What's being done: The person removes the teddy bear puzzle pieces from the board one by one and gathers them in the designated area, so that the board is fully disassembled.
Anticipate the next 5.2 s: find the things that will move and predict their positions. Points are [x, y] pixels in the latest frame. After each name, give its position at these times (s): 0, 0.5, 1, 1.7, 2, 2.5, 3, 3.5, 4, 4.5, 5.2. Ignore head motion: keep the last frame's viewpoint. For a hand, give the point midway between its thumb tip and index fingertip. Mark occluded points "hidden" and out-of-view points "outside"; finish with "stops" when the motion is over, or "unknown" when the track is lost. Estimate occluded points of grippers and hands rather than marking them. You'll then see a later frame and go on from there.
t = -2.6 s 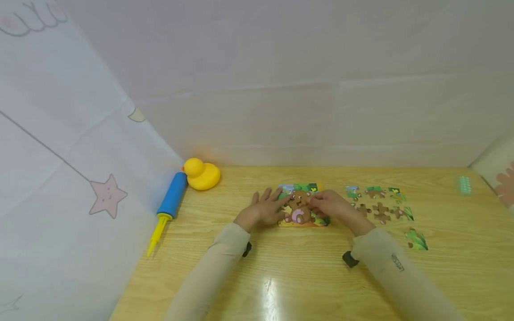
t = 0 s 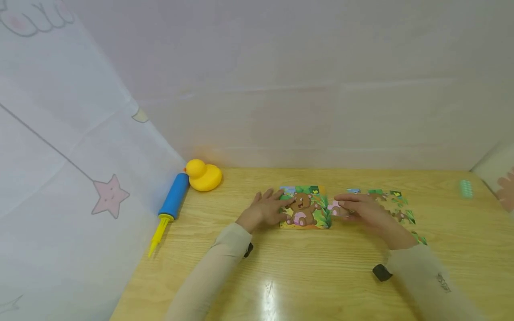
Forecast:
pink and brown bear-belly puzzle piece: [338, 209] [361, 214] [374, 220] [387, 235] [389, 236] stops
right hand: [331, 200] [355, 203] [369, 209] [381, 221] [383, 221] [392, 223] [395, 223] [385, 212] [360, 204] [327, 204] [295, 202]

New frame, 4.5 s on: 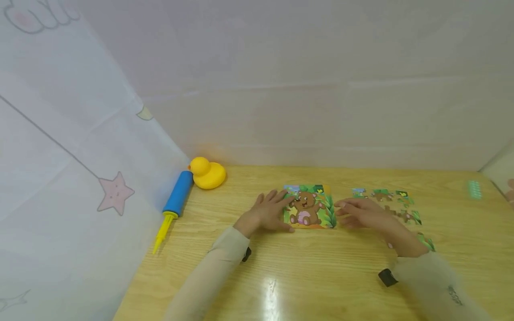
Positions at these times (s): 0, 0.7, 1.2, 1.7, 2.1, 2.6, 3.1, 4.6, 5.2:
yellow corner puzzle piece with bear paw: [292, 218] [292, 218] [292, 218] [293, 217] [294, 216] [294, 215] [298, 213] [368, 233] [370, 235]
right hand: [332, 204] [300, 201] [296, 202] [294, 202] [294, 202] [288, 204] [296, 201] [361, 218] [364, 222]

